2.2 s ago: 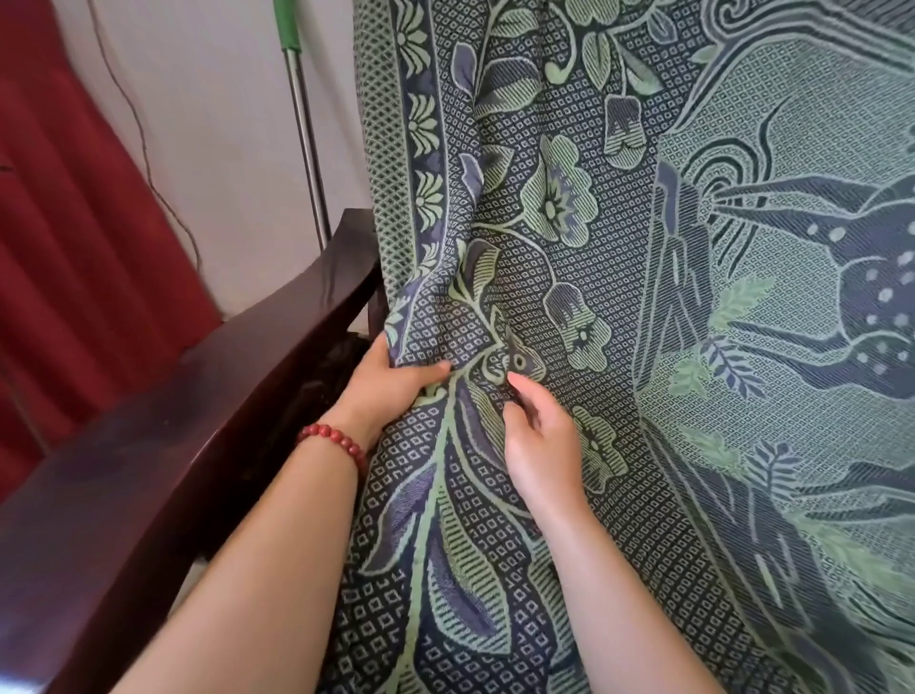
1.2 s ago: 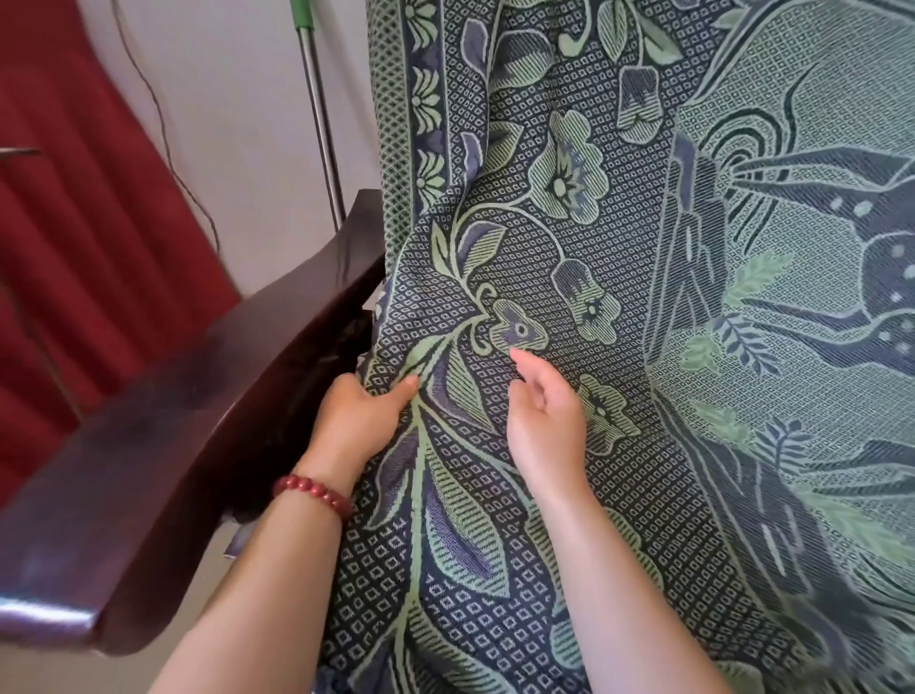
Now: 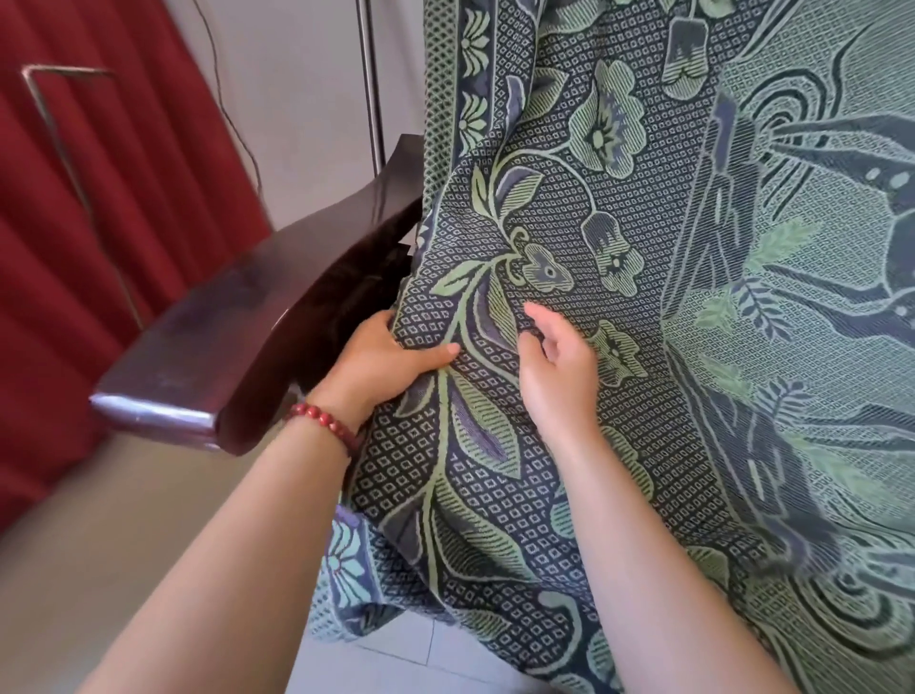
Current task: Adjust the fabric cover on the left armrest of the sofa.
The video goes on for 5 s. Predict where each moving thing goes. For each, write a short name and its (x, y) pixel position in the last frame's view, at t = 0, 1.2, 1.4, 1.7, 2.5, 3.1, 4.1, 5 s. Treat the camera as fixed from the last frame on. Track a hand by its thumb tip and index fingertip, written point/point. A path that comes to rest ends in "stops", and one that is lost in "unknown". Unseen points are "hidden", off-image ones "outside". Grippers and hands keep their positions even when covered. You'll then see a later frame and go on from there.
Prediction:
green and navy deer-patterned sofa cover: (686, 315) (663, 318) (669, 303) (679, 299) (672, 306) (652, 316) (700, 324) (762, 366)
left hand: (466, 353)/(437, 329) (438, 386)/(436, 397) (441, 308)/(438, 349) (487, 283)/(426, 331) (452, 298)/(448, 287) (450, 325)/(426, 331) (444, 322)/(434, 287) (663, 286)/(656, 276)
right hand: (522, 335)/(522, 298) (513, 345)/(511, 308) (522, 338)/(520, 302) (527, 343)/(524, 308) (494, 332)/(488, 299) (497, 333)/(495, 299) (510, 343)/(516, 302) (695, 307)/(712, 282)

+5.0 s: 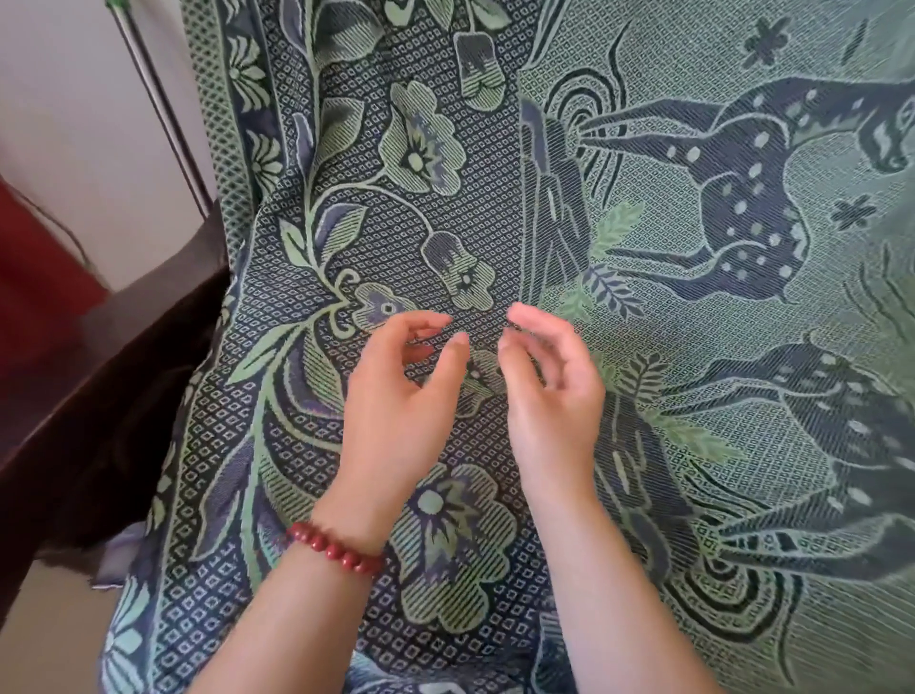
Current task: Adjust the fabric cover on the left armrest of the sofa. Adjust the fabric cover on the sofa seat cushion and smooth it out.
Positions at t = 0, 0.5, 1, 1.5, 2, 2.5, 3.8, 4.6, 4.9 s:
green and navy deer-patterned sofa cover: (629, 336) (629, 336) (629, 336) (629, 336) (629, 336) (629, 336) (629, 336) outside outside
left hand: (459, 332)/(454, 320) outside unknown
right hand: (501, 342)/(510, 314) outside unknown

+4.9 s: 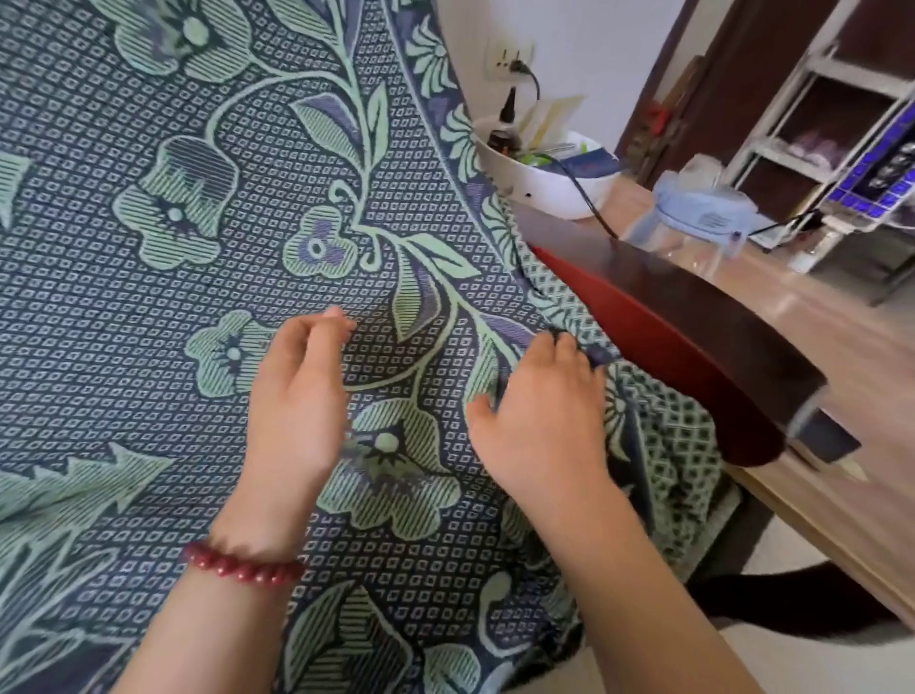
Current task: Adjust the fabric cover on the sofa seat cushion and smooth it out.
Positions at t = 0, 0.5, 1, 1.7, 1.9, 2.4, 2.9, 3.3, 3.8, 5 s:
green and navy deer-patterned sofa cover: (229, 358) (237, 361) (195, 359) (205, 361) (201, 371) (195, 365) (181, 359) (185, 349) (139, 334) (117, 329)
left hand: (333, 310)/(361, 317) (374, 334)/(390, 350) (346, 348)/(357, 354) (347, 339)/(359, 344) (360, 338)/(369, 343) (359, 328)/(373, 335) (335, 327)/(347, 332) (337, 329)/(350, 332) (322, 327)/(335, 334) (270, 315)/(284, 325)
right hand: (477, 387)/(545, 335) (468, 407)/(510, 352) (468, 401)/(481, 392) (496, 397)/(547, 328) (473, 411)/(518, 326) (484, 465)/(546, 414) (513, 416)/(506, 390) (452, 392)/(517, 321) (399, 283)/(431, 288) (388, 242)/(440, 253)

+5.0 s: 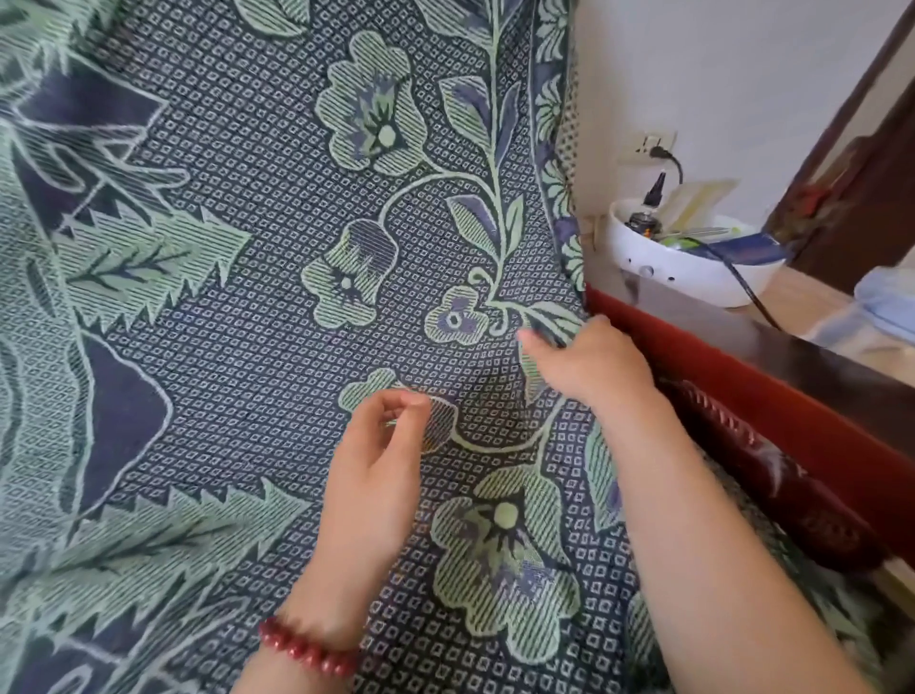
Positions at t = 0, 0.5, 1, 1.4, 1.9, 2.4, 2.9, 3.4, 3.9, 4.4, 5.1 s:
green and navy deer-patterned sofa cover: (279, 379) (280, 369) (288, 367) (283, 369) (287, 369) (287, 370) (288, 364) (283, 372) (285, 382) (279, 397) (296, 388)
left hand: (420, 392)/(430, 403) (413, 377)/(426, 390) (419, 380)/(435, 394) (428, 395)/(442, 407) (427, 383)/(439, 395) (425, 384)/(437, 398) (402, 370)/(417, 382) (409, 369)/(424, 380) (407, 385)/(420, 395) (392, 376)/(405, 383) (411, 380)/(424, 391)
right hand: (531, 322)/(579, 336) (565, 337)/(590, 298) (528, 301)/(577, 294) (481, 330)/(524, 309) (484, 321)/(526, 305) (517, 314)/(528, 308) (487, 304)/(514, 321) (487, 325)/(530, 281) (488, 396)/(504, 350) (408, 450)/(408, 396) (477, 412)/(487, 365)

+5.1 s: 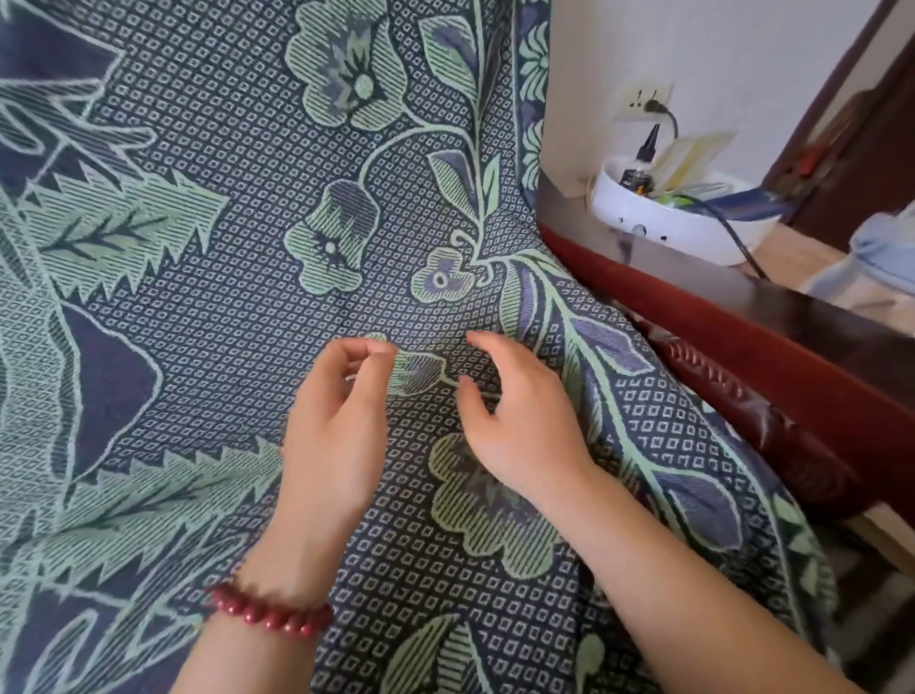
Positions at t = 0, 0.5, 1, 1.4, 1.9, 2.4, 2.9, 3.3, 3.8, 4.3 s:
green and navy deer-patterned sofa cover: (265, 351) (304, 357) (320, 401) (317, 410) (321, 421) (336, 431) (259, 427) (247, 389) (256, 393) (233, 366)
left hand: (386, 340)/(401, 352) (428, 349)/(440, 360) (505, 345)/(514, 356) (539, 350)/(545, 361) (534, 355)/(535, 369) (550, 365)/(554, 376) (485, 358)/(492, 369) (443, 381)/(455, 396) (442, 453)/(404, 394) (386, 413)/(370, 362)
right hand: (459, 374)/(469, 326) (560, 403)/(584, 335) (580, 457)/(678, 372) (611, 476)/(628, 474) (599, 520)/(701, 445) (634, 529)/(676, 513) (603, 499)/(661, 417) (482, 410)/(468, 376) (432, 407)/(423, 359) (374, 375)/(379, 338)

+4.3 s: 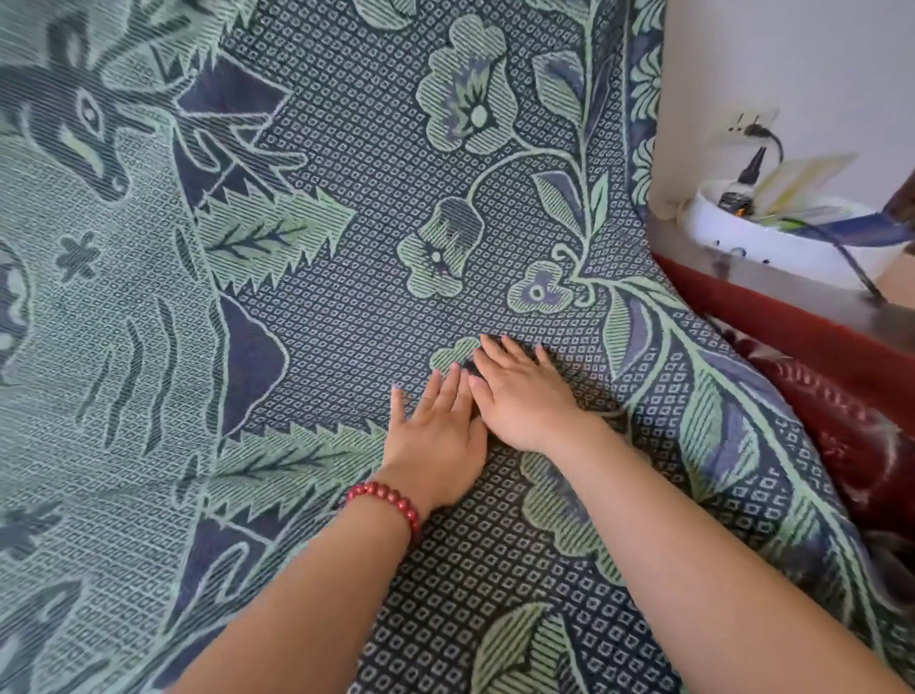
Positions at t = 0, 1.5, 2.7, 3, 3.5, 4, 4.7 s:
green and navy deer-patterned sofa cover: (357, 351) (348, 386) (371, 354) (363, 354) (324, 355) (313, 354) (299, 360)
left hand: (481, 407)/(466, 361) (444, 366)/(421, 334) (367, 361)/(349, 328) (365, 369)/(350, 334) (322, 361)/(306, 328) (309, 366)/(292, 329) (294, 371)/(289, 337)
right hand: (470, 372)/(474, 340) (449, 347)/(465, 318) (387, 342)/(405, 317) (373, 359)/(382, 329) (335, 356)/(350, 328) (325, 363)/(333, 330) (313, 364)/(321, 332)

